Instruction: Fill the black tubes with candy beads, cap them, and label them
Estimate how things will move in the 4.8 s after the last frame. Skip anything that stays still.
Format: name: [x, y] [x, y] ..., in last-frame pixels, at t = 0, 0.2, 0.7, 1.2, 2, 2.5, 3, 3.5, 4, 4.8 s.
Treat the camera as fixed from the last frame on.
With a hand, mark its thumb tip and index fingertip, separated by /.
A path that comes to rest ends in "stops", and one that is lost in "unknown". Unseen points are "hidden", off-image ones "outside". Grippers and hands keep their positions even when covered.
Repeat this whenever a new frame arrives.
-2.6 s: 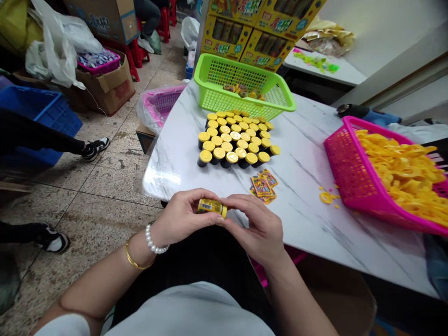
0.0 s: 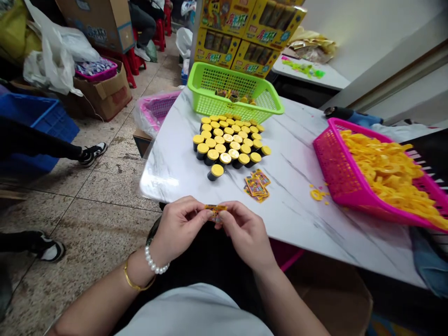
black tube with yellow cap: [216, 173] [216, 173] [216, 173] [216, 173] [241, 189] [244, 207] [233, 208] [235, 203] [218, 211] [214, 210]
yellow printed label sleeve: [216, 209] [217, 210] [218, 209] [203, 211] [204, 209] [210, 203] [212, 203] [217, 202] [213, 211] [212, 211]
left hand: [211, 210]/[209, 217] [201, 209]/[201, 209] [205, 210]/[205, 209] [193, 204]/[192, 207] [211, 207]/[203, 206] [216, 196]/[208, 200] [214, 192]/[208, 198] [211, 194]/[209, 200] [228, 220]/[225, 199] [220, 212]/[223, 201]
right hand: [218, 212]/[219, 212] [221, 203]/[221, 220] [215, 214]/[214, 222] [204, 204]/[205, 207] [238, 192]/[236, 179] [247, 205]/[240, 193] [238, 209]/[235, 197] [237, 206]/[239, 195] [228, 221]/[234, 199] [227, 218]/[221, 199]

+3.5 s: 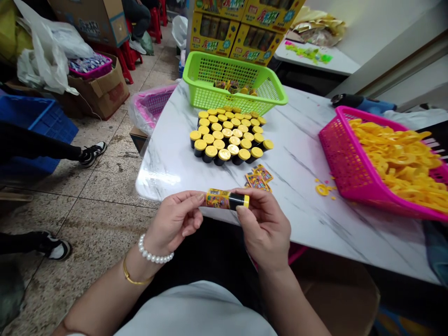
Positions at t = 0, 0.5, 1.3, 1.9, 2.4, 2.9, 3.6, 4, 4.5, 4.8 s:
black tube with yellow cap: [235, 201] [218, 210] [214, 209] [222, 223] [238, 131] [206, 80] stops
yellow printed label sleeve: [218, 199] [214, 209] [212, 209] [221, 223] [236, 131] [206, 81] stops
yellow printed label sleeve: hidden hidden hidden hidden hidden [260, 177] [222, 198] [217, 201] [202, 196] [193, 188]
left hand: [208, 194]/[207, 200] [226, 221]/[223, 199] [219, 212]/[222, 200] [222, 201]/[214, 216] [217, 169]/[212, 174] [225, 186]/[218, 192] [213, 197]/[210, 198] [207, 203]/[208, 201] [202, 196]/[198, 200] [191, 188]/[187, 195]
right hand: [237, 205]/[238, 194] [228, 221]/[233, 199] [225, 219]/[219, 198] [227, 218]/[220, 208] [238, 129]/[237, 112] [260, 181]/[257, 181] [227, 192]/[225, 206] [222, 198]/[218, 209] [215, 169]/[221, 161] [221, 165]/[224, 160]

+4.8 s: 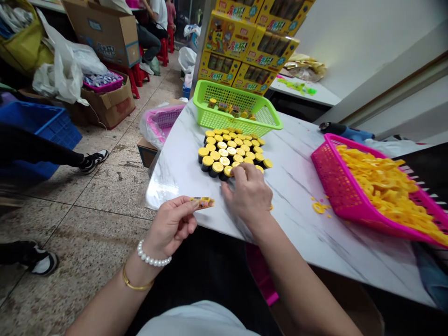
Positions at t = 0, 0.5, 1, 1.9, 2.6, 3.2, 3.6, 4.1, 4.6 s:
black tube with yellow cap: [226, 173] [226, 187] [241, 197] [234, 199] [223, 209] [218, 211] [219, 211] [225, 217] [252, 83]
yellow printed label sleeve: [204, 202] [204, 198] [208, 197] [214, 201] [217, 208] [217, 210] [217, 211] [225, 217] [253, 80]
left hand: [203, 201]/[197, 207] [204, 198]/[200, 200] [208, 195]/[201, 198] [217, 199]/[210, 201] [228, 216]/[223, 205] [233, 217]/[225, 208] [230, 211]/[226, 209] [232, 202]/[221, 215] [219, 200]/[211, 198]
right hand: [226, 180]/[229, 176] [224, 187]/[224, 184] [237, 201]/[230, 187] [241, 192]/[226, 193] [234, 214]/[230, 194] [231, 220]/[227, 207] [226, 216]/[225, 207] [231, 217]/[229, 213] [262, 103]/[264, 92]

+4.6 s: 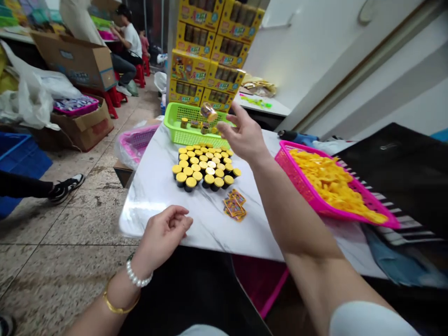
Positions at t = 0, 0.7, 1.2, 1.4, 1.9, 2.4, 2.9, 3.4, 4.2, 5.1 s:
black tube with yellow cap: [218, 184] [218, 184] [218, 184] [218, 184] [218, 184] [218, 184] [218, 184] [218, 184] [211, 200] [206, 222]
yellow printed label sleeve: hidden [240, 203] [195, 216] [194, 219] [201, 216] [207, 236] [202, 233] [191, 234] [181, 222] [190, 223]
left hand: [193, 218]/[188, 217] [202, 219]/[194, 230] [200, 223]/[199, 227] [192, 211]/[189, 212] [198, 218]/[194, 216] [191, 229]/[204, 229] [197, 234]/[193, 238] [195, 241]/[187, 239] [183, 218]/[177, 219] [189, 218]/[188, 225]
right hand: [218, 130]/[220, 119] [238, 208]/[237, 213] [201, 229]/[199, 231] [201, 227]/[200, 232] [206, 222]/[199, 221] [210, 232]/[207, 239] [210, 227]/[204, 242] [196, 238]/[191, 246] [210, 203]/[213, 184] [203, 228]/[207, 215]

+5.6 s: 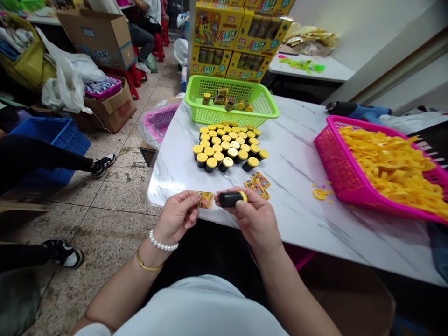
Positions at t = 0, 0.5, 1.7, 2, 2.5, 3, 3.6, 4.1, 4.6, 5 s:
black tube with yellow cap: [232, 199] [234, 197] [217, 207] [221, 210] [220, 211] [219, 204] [245, 98] hidden hidden hidden
yellow printed label sleeve: [206, 200] [209, 196] [214, 206] [219, 210] [218, 210] [219, 203] [244, 98] hidden hidden hidden
yellow printed label sleeve: hidden hidden hidden hidden hidden hidden hidden [253, 188] [214, 199] [210, 199]
left hand: [206, 195]/[200, 201] [208, 192]/[203, 195] [222, 211]/[220, 203] [223, 199]/[220, 201] [220, 194]/[215, 212] [219, 190]/[213, 209] [214, 190]/[209, 191] [233, 195]/[225, 199] [208, 195]/[206, 196] [202, 203]/[205, 201]
right hand: [234, 201]/[229, 192] [234, 197]/[232, 190] [221, 216]/[224, 205] [227, 215]/[221, 202] [226, 211]/[225, 207] [225, 207]/[224, 201] [253, 101]/[251, 92] [253, 186]/[251, 188] [214, 193]/[216, 206] [213, 195]/[210, 209]

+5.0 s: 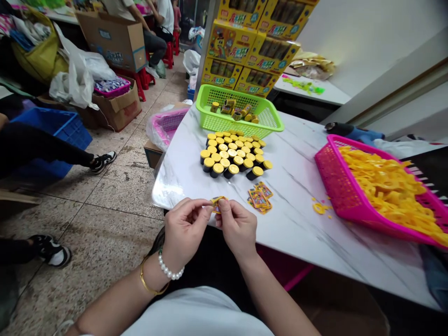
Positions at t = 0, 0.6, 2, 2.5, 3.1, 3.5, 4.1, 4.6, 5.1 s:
black tube with yellow cap: [232, 171] [232, 171] [224, 201] [213, 211] [217, 205] [218, 213] [219, 216] [222, 213] [223, 213]
yellow printed label sleeve: [218, 203] [207, 202] [217, 200] [211, 210] [214, 205] [216, 211] [217, 214] [222, 212] [223, 210]
left hand: [210, 206]/[212, 205] [207, 201]/[202, 203] [212, 206]/[205, 186] [223, 212]/[224, 204] [217, 193]/[215, 202] [218, 197]/[213, 213] [223, 198]/[219, 215] [224, 197]/[216, 216] [225, 198]/[223, 210]
right hand: [221, 199]/[216, 214] [219, 188]/[225, 197] [224, 208]/[226, 191] [218, 217]/[221, 207] [219, 212]/[220, 197] [224, 215]/[225, 206] [226, 218]/[225, 213] [226, 221]/[230, 220] [229, 220]/[229, 213]

